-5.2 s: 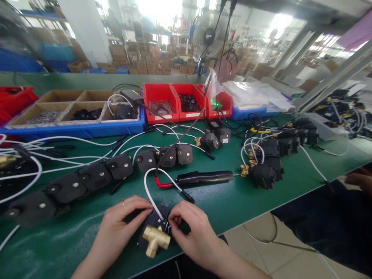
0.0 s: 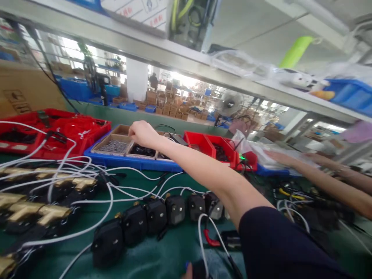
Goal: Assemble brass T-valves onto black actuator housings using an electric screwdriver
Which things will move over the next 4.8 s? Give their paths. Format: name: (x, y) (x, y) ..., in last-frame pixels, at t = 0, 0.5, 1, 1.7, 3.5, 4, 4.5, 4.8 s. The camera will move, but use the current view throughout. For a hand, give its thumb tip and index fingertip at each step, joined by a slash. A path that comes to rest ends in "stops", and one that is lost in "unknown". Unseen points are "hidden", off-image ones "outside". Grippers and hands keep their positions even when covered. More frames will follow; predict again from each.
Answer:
black electric screwdriver with red tape: (231, 240) (231, 240) (231, 240) (231, 240) (286, 272) (357, 264) (329, 260) (338, 267)
right hand: (133, 136)/(131, 138) outside outside outside outside/(292, 271) (357, 260)/(344, 244) (328, 264)/(311, 241) (342, 277)/(322, 263)

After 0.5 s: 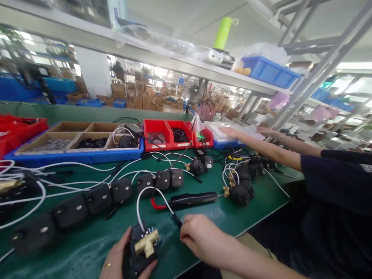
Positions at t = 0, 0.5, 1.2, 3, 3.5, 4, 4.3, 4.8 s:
black actuator with brass T-valve and white cable: hidden (139, 251) (147, 251) hidden hidden (177, 245) (182, 235) (182, 235)
black electric screwdriver with red tape: (192, 200) (192, 200) (192, 200) (214, 214) (246, 192) (230, 195) (234, 198) (236, 195)
right hand: (185, 234)/(184, 241) (179, 259)/(173, 255) (161, 263)/(157, 271) (222, 218)/(210, 210) (240, 188)/(237, 181) (221, 196)/(217, 185) (225, 200)/(220, 196) (227, 184)/(207, 179)

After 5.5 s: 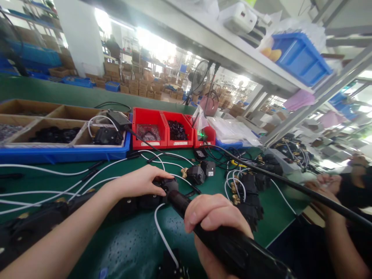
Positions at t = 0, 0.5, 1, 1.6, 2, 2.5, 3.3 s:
black electric screwdriver with red tape: (227, 242) (207, 242) (191, 248) (159, 238) (158, 237) outside (370, 246)
black actuator housing with white cable: (149, 201) (149, 201) (149, 191) (149, 192) (151, 191) (162, 190) (184, 188)
left hand: (164, 194)/(176, 179) (167, 194)/(175, 181) (145, 204)/(161, 176) (147, 198)/(159, 182) (147, 197)/(159, 182) (150, 198)/(166, 179) (177, 195)/(176, 173)
right hand: (202, 239)/(188, 231) (188, 278)/(185, 240) outside outside outside/(149, 276) outside/(288, 265) outside/(326, 214)

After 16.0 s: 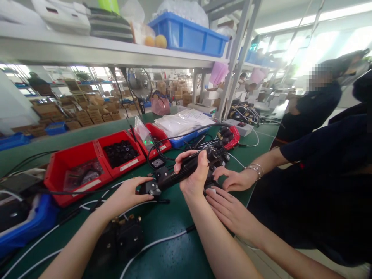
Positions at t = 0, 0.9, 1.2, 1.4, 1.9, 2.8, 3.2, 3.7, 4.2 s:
black electric screwdriver with red tape: (187, 168) (184, 171) (183, 171) (185, 171) (194, 164) (179, 168) (176, 162) (180, 168) (162, 188)
left hand: (153, 196)/(154, 180) (153, 196)/(155, 181) (154, 195)/(155, 181) (154, 195)/(155, 181) (156, 186)/(154, 180) (164, 181)/(166, 170) (166, 177)/(168, 171) (154, 180)/(154, 165) (140, 253)/(140, 216)
right hand: (202, 149)/(183, 159) (200, 153)/(182, 161) (197, 151)/(183, 162) (196, 150)/(183, 163) (210, 147)/(193, 155) (179, 163)/(172, 164) (172, 150)/(170, 156) (197, 147)/(176, 157) (196, 145)/(164, 165)

